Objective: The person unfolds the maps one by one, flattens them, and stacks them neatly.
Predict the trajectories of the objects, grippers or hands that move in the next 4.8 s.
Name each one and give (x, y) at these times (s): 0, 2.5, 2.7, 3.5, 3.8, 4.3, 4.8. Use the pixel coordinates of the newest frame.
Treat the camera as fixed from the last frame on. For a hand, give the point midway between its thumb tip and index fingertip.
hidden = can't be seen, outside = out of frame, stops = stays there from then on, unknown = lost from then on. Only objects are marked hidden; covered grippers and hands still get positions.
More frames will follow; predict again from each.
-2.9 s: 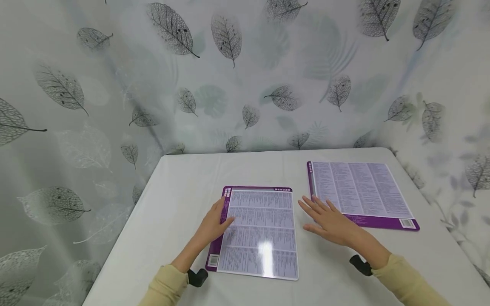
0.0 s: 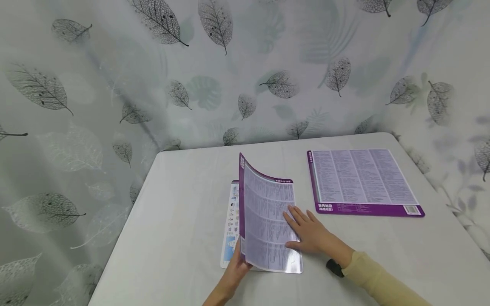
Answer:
purple-edged laminated folding map: (264, 221) (225, 207) (234, 211) (248, 214) stops

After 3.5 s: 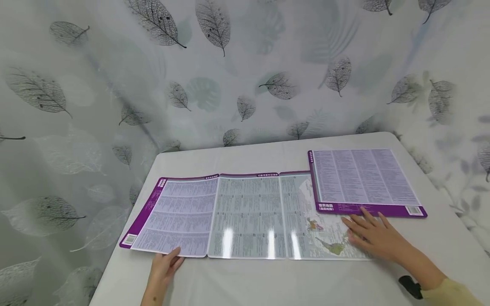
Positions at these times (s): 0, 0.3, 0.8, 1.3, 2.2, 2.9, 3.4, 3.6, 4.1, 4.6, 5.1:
purple-edged laminated folding map: (247, 216) (249, 216) (250, 217) (245, 230) stops
purple-edged laminated folding map: (364, 181) (364, 181) (364, 181) (364, 181) (365, 181) (366, 178) (363, 180) (353, 184) (344, 180) (333, 178) (322, 179)
left hand: (179, 246) (180, 252) (187, 248) (252, 229) unknown
right hand: (347, 229) (347, 228) (354, 218) (351, 203) (352, 209) (360, 203) (374, 178) (378, 170) (392, 162) (404, 159) (415, 163)

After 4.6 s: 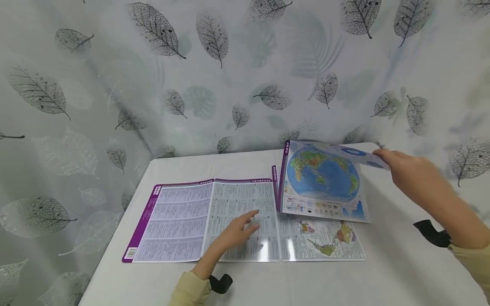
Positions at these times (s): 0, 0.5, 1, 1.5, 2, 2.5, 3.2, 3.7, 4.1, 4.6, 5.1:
purple-edged laminated folding map: (323, 180) (313, 180) (308, 183) (289, 176) (261, 176) (238, 191) (223, 196) (233, 205) (235, 210) (238, 214) hidden
left hand: (262, 218) (266, 205) (272, 209) (249, 201) (207, 198) (177, 209) (163, 228) (175, 234) (180, 240) (184, 248) unknown
right hand: (385, 162) (394, 165) (399, 175) (411, 183) (402, 193) (377, 212) (345, 193) (352, 201) (352, 206) (352, 213) unknown

